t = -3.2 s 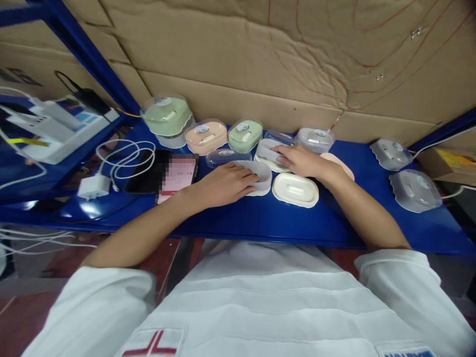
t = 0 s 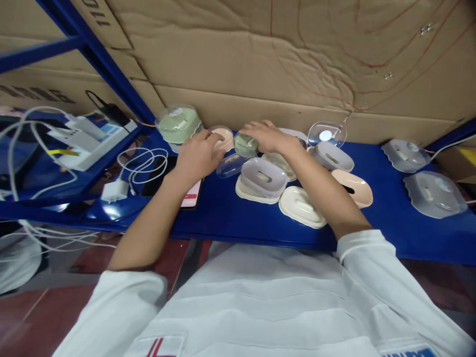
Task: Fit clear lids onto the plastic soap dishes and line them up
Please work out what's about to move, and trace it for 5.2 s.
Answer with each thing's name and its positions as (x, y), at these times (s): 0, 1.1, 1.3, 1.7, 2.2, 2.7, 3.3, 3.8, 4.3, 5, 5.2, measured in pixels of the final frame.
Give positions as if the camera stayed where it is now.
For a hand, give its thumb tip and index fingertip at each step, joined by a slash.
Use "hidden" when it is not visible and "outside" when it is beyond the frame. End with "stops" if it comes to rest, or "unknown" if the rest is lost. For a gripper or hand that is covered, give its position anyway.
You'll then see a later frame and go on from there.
green soap dish: (246, 144) (251, 144) (251, 143) (267, 131) (301, 144) stops
peach soap dish: (221, 139) (221, 139) (221, 139) (222, 141) (221, 142) (226, 147) (227, 147) (231, 138) (228, 149) (219, 136) (228, 114)
clear plastic lid: (231, 165) (231, 165) (231, 165) (231, 165) (229, 169) (258, 157) (250, 157) hidden hidden hidden hidden
clear plastic lid: (248, 136) (268, 131) (268, 131) (268, 131) (268, 131) (268, 131) (268, 131) hidden hidden hidden hidden
clear plastic lid: (177, 115) (177, 115) (177, 115) (177, 115) (177, 115) (177, 115) (177, 115) (177, 115) (187, 114) (181, 114) (182, 113)
left hand: (223, 151)/(224, 141) (239, 158)/(231, 164) (225, 146)/(223, 143) (219, 149)/(215, 136) (218, 152)/(210, 134) (217, 145)/(212, 136) (228, 158)/(223, 153) (221, 139)/(223, 144) (202, 129)/(186, 108) (197, 143)/(167, 114) (199, 142)/(169, 112)
right hand: (255, 147)/(237, 133) (259, 153)/(251, 150) (256, 147)/(251, 143) (270, 137)/(266, 127) (243, 201)/(215, 182) (261, 173)/(246, 165) (248, 168)/(244, 164) (244, 156)/(238, 151) (242, 149)/(238, 153) (222, 138)/(216, 136) (234, 124)/(230, 123)

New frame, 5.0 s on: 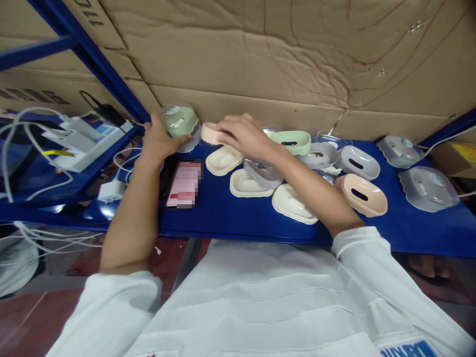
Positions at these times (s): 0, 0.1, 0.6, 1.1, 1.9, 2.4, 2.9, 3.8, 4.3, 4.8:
peach soap dish: (214, 134) (223, 112) (239, 119) (257, 126) stops
green soap dish: (179, 121) (181, 120) (231, 130) (237, 138) (240, 119) (296, 111) (288, 122) stops
grey soap dish: (190, 141) (190, 141) (190, 141) (190, 141) (190, 141) (191, 131) (186, 129) (231, 137) (199, 115) (190, 131)
cream soap dish base: hidden hidden hidden (235, 152) (246, 143) (247, 149) stops
clear plastic lid: (176, 113) (178, 112) (231, 122) hidden hidden hidden hidden hidden hidden hidden
clear plastic lid: hidden hidden (185, 127) (185, 127) (185, 127) (190, 125) (186, 124) (233, 132) (262, 81) (386, 123)
left hand: (194, 142)/(163, 113) (195, 141)/(164, 112) (227, 154)/(219, 110) (233, 159)/(224, 112) (236, 150)/(223, 110) (202, 141)/(180, 116) (199, 138)/(180, 118) (233, 153)/(219, 113) (208, 126)/(193, 114) (196, 147)/(184, 143)
right hand: (218, 136)/(212, 135) (230, 122)/(225, 121) (245, 144)/(225, 105) unknown

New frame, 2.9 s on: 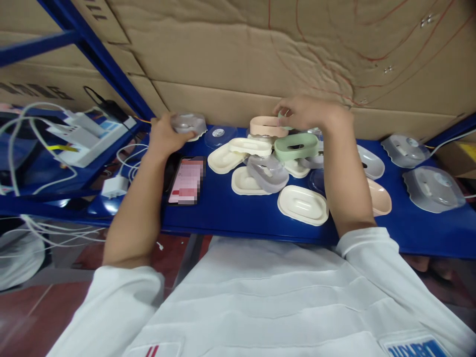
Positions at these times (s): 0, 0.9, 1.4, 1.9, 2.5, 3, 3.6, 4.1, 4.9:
grey soap dish: (189, 126) (234, 134) (202, 111) (193, 128) (178, 132) stops
grey soap dish: (434, 188) (434, 188) (434, 188) hidden hidden (418, 144) (223, 121) (217, 121) (256, 115)
clear plastic lid: (188, 121) (235, 129) (266, 77) (392, 122) (364, 146) (364, 146) hidden hidden hidden
clear plastic lid: (438, 182) (438, 182) (438, 182) hidden hidden (427, 135) (300, 72) hidden hidden
left hand: (201, 136)/(183, 115) (235, 151)/(222, 110) (211, 123)/(195, 111) (199, 144)/(186, 141) (213, 139)/(210, 135) (233, 142)/(228, 114) (233, 144)/(203, 89) (223, 129)/(195, 89) (225, 131)/(211, 95)
right hand: (280, 124)/(274, 120) (235, 149)/(229, 125) (277, 60)/(270, 57) (414, 114)/(413, 99) unknown

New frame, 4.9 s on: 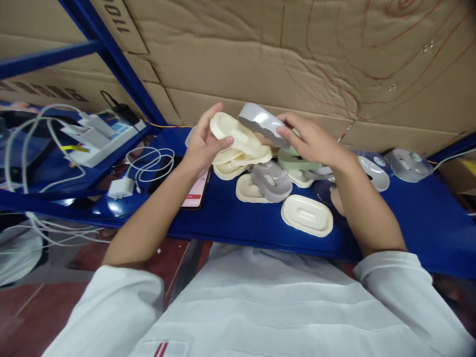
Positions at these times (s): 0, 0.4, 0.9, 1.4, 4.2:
grey soap dish: (264, 125) (258, 153) stops
grey soap dish: (408, 165) (408, 165) (404, 165) (405, 162) (250, 169)
cream soap dish base: (227, 156) (226, 151) (225, 147) (225, 146) (214, 148)
cream soap dish base: (236, 135) (226, 133) (229, 132) stops
left hand: (234, 139)/(222, 105) (227, 140)/(214, 127) (226, 146)/(219, 131) (230, 148)/(227, 139) (257, 170)/(260, 162)
right hand: (276, 130)/(267, 129) (271, 155)/(264, 154) (408, 157)/(413, 148) (394, 167)/(420, 158) (403, 161)/(400, 161)

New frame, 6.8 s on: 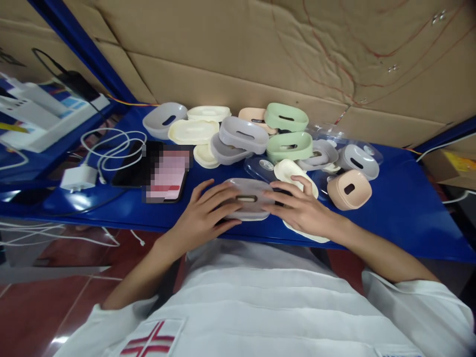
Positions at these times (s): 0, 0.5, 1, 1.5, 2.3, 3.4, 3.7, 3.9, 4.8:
grey soap dish: (248, 199) (243, 198) (244, 194) (240, 192) (242, 205) (403, 184) (391, 189) stops
peach soap dish: (350, 189) (350, 189) (350, 189) (350, 189) (350, 189) (350, 189) (344, 194) (318, 195) (247, 206)
cream soap dish base: (309, 228) (309, 228) (309, 228) (309, 228) (309, 228) (291, 218) (251, 207) (254, 213) hidden
clear plastic lid: (260, 167) (260, 167) (260, 168) (243, 191) (245, 202) (409, 179) (400, 184) stops
left hand: (237, 219)/(245, 205) (239, 219)/(243, 213) (236, 218)/(243, 205) (237, 216)/(240, 181) (238, 227)/(244, 195) (264, 239)/(279, 230) (241, 224)/(253, 211) (244, 230)/(254, 224) (238, 228)/(246, 210)
right hand: (276, 210)/(262, 211) (266, 224)/(257, 211) (273, 193)/(266, 172) (268, 212)/(254, 202) (262, 232)/(247, 198) (394, 190)/(425, 177) (358, 209)/(352, 197) (334, 214)/(332, 199) (248, 229)/(241, 217)

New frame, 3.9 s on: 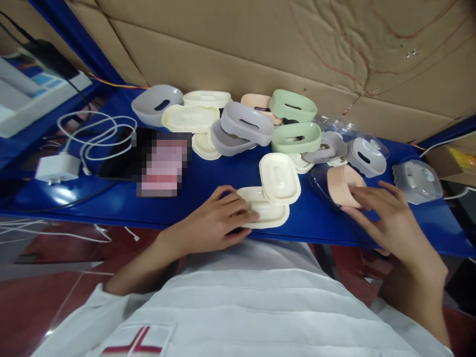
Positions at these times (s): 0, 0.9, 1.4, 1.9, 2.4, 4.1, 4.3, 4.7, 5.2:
grey soap dish: (326, 148) (326, 148) (326, 148) (326, 148) (326, 148) (326, 148) (326, 148) (326, 148) (343, 181)
peach soap dish: (347, 186) (258, 199) (259, 202) (263, 205) (258, 204) hidden hidden (413, 144) (413, 144)
cream soap dish base: (262, 207) hidden hidden (264, 224) hidden hidden hidden hidden hidden
clear plastic lid: (322, 182) (322, 182) (322, 182) (330, 188) (259, 198) hidden hidden (416, 140) (416, 140)
left hand: (248, 225)/(260, 218) (243, 222)/(252, 203) (244, 222)/(245, 209) (242, 220)/(251, 205) (239, 217)/(254, 191) (242, 217)/(251, 203) (242, 217)/(251, 203) (242, 216)/(251, 203) (243, 209)/(257, 183)
right hand: (344, 208)/(342, 192) (254, 224)/(246, 211) (271, 228)/(258, 211) (318, 208)/(324, 177) (270, 233)/(257, 210) unknown

